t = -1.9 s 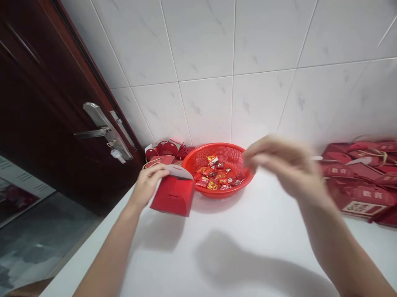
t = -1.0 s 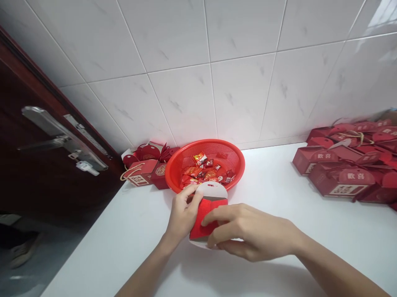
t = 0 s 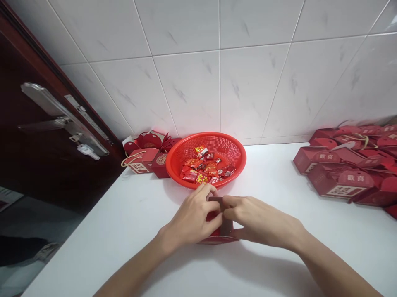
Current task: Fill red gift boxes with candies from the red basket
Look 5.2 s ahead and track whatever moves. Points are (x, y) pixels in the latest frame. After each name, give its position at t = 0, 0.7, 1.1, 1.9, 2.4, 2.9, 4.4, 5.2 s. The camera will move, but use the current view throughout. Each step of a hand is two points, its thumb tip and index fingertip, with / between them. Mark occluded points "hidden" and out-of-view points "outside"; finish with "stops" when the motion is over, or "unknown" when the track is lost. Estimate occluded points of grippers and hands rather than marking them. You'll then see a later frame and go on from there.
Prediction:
red gift box with white interior: (218, 223) (218, 221) (220, 228) (221, 227) (222, 231) (228, 236) (224, 230) (224, 230)
left hand: (220, 210)/(219, 218) (205, 208)/(215, 206) (198, 210)/(208, 200) (215, 225)/(215, 204) (223, 242)/(215, 205) (227, 266)/(213, 204) (197, 155)/(202, 147) (202, 147)/(203, 141)
right hand: (231, 227)/(227, 237) (239, 226)/(233, 222) (247, 233)/(237, 223) (254, 240)/(228, 239) (251, 256)/(231, 251) (252, 220)/(238, 209) (217, 148)/(219, 152) (217, 152)/(218, 150)

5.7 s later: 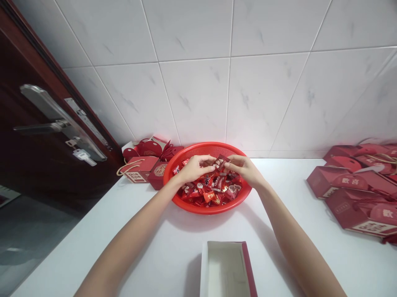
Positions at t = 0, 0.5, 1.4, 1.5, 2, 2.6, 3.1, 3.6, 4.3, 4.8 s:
handful of red wrapped candies: (222, 163) (220, 166) (222, 173) (222, 172) (222, 172) (222, 171) (223, 171) (223, 170) (225, 168) (226, 166)
left hand: (217, 168)/(220, 163) (214, 163)/(218, 158) (177, 169)/(188, 166) (175, 172)/(184, 172) (186, 176)/(189, 177) (206, 170)/(204, 171) (207, 167)/(213, 161) (195, 173)/(210, 170) (207, 179)/(208, 176) (222, 167)/(221, 164)
right hand: (223, 164)/(223, 166) (229, 168)/(221, 163) (220, 171)/(222, 168) (220, 171)/(222, 168) (220, 171)/(222, 168) (220, 170)/(221, 167) (220, 168)/(223, 166) (222, 167)/(226, 165) (226, 165)/(229, 163) (225, 162)/(227, 161)

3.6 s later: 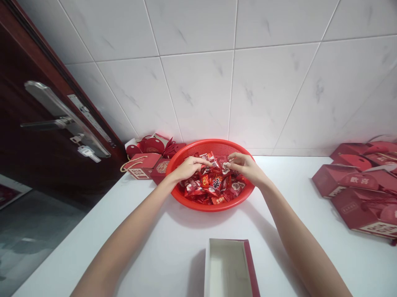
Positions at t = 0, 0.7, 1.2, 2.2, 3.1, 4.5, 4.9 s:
handful of red wrapped candies: (226, 167) (228, 165) (229, 164) (230, 162) (233, 162) (229, 163) (236, 157)
left hand: (197, 170)/(212, 167) (209, 176)/(210, 174) (225, 165)/(223, 161) (218, 183)/(224, 176) (214, 190)/(216, 182) (220, 170)/(220, 159) (211, 168)/(217, 159)
right hand: (225, 164)/(228, 162) (228, 162)/(232, 160) (227, 159)/(229, 158) (227, 167)/(233, 155) (227, 167)/(232, 157) (226, 166)/(224, 165) (229, 156)/(231, 156)

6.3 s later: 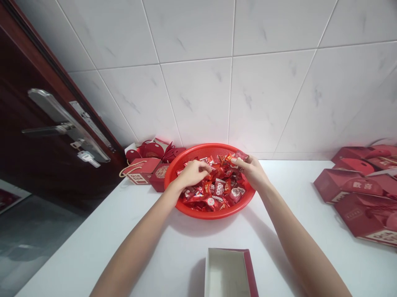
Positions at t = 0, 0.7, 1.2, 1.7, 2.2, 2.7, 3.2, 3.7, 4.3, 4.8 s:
handful of red wrapped candies: (238, 159) (237, 159) (237, 159) (236, 160) (236, 160) (227, 165) (227, 168) (226, 170) stops
left hand: (206, 173)/(212, 173) (196, 188)/(208, 183) (205, 177)/(208, 178) (209, 173)/(213, 173) (211, 170)/(210, 170) (210, 169)/(207, 164) (213, 180)/(211, 171) (217, 183)/(213, 173) (218, 185)/(214, 175) (217, 185)/(213, 178)
right hand: (230, 159)/(230, 159) (230, 158)/(230, 157) (230, 159)/(231, 159) (230, 159)/(230, 159) (229, 160)/(230, 159) (219, 168)/(217, 165) (216, 174)/(218, 173) (212, 178)/(219, 178) (210, 180)/(222, 180) (209, 181)/(225, 182)

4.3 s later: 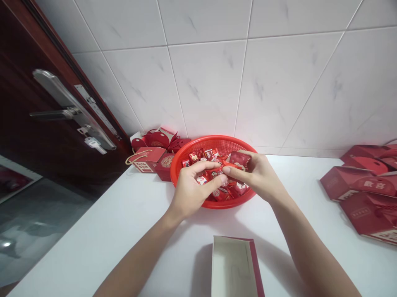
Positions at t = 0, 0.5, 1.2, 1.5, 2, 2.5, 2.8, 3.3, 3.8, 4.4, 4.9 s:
handful of red wrapped candies: (235, 163) (235, 163) (236, 158) (237, 158) (233, 163) (229, 167) (229, 169) (228, 170) stops
left hand: (226, 176)/(222, 166) (225, 176)/(221, 169) (225, 177)/(223, 162) (225, 178)/(223, 163) (225, 181)/(222, 167) (224, 180)/(223, 170) (225, 180)/(222, 170) (223, 181)/(223, 170) (225, 179)/(224, 173) (227, 183)/(225, 180) (229, 184)/(225, 178)
right hand: (220, 170)/(231, 171) (220, 171)/(234, 174) (226, 162)/(233, 164) (226, 162)/(238, 166) (224, 171)/(228, 170) (221, 175)/(224, 173) (223, 180)/(220, 172) (223, 181)/(219, 172) (222, 183)/(220, 175) (223, 185)/(221, 177) (225, 186)/(226, 179)

